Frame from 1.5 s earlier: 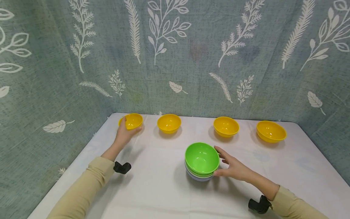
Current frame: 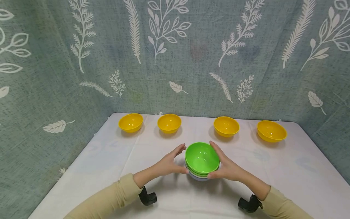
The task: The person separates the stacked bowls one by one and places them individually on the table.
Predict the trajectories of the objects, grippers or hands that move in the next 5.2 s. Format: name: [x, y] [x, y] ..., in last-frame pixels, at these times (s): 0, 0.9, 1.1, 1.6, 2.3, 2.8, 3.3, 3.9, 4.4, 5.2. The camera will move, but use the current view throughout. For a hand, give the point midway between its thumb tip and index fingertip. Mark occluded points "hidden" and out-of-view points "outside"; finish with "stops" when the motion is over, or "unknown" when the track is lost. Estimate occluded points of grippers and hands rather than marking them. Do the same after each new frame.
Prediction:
green plastic bowl: [202, 158] [202, 158] [202, 158] [208, 151] [229, 143] [248, 144] [264, 148] [280, 156] [287, 163] [288, 165]
left hand: [181, 156] [187, 159] stops
right hand: [202, 157] [201, 157] [201, 157] [207, 150] [228, 142] [247, 143] [264, 147] [280, 154] [287, 160] [288, 163]

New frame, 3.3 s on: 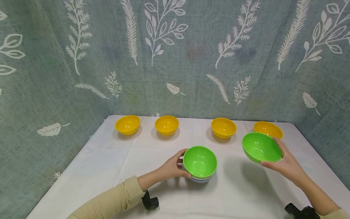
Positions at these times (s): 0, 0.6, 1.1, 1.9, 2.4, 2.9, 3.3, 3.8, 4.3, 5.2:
green plastic bowl: [261, 148] [277, 156] [283, 163] stops
right hand: [260, 148] [277, 154] [283, 160] [284, 163] [283, 163] [280, 157] [261, 150] [231, 148] unknown

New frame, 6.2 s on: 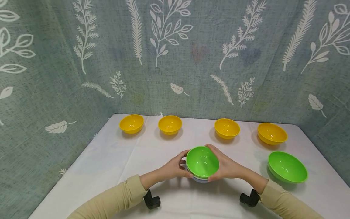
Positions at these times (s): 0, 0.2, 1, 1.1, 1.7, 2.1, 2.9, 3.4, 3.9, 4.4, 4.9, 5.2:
green plastic bowl: [203, 162] [203, 162] [206, 156] [208, 154] [226, 146] [235, 151] [235, 160] stops
right hand: [199, 161] [199, 160] [204, 154] [206, 152] [224, 145] [232, 149] [233, 158] [232, 160] [231, 159] [226, 157] [215, 161] [209, 163]

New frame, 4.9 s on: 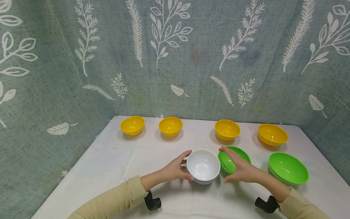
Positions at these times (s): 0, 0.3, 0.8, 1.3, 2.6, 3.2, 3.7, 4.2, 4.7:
white bowl: [203, 165] [203, 165] [203, 165] [201, 164] [200, 162] [185, 148] [171, 148] [168, 151] [166, 151]
left hand: [187, 162] [187, 162] [188, 162] [189, 163] [189, 160] [175, 147] [162, 147] [158, 150] [156, 151]
right hand: [215, 162] [210, 164] [205, 164] [203, 164] stops

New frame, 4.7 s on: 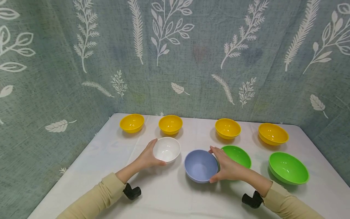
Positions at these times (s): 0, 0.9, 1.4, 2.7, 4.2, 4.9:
left hand: [156, 150] [154, 148] [151, 140] [186, 162] [191, 164] [185, 160]
right hand: [202, 162] [202, 162] [203, 162] [205, 163] [205, 163] [210, 162]

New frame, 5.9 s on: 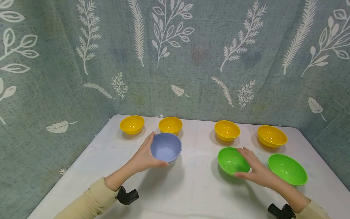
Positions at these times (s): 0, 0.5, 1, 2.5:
blue bowl: [166, 148] [149, 142] [134, 143] [121, 147]
left hand: [155, 146] [137, 141] [123, 141] [110, 147]
right hand: [228, 161] [236, 161] [241, 163] unknown

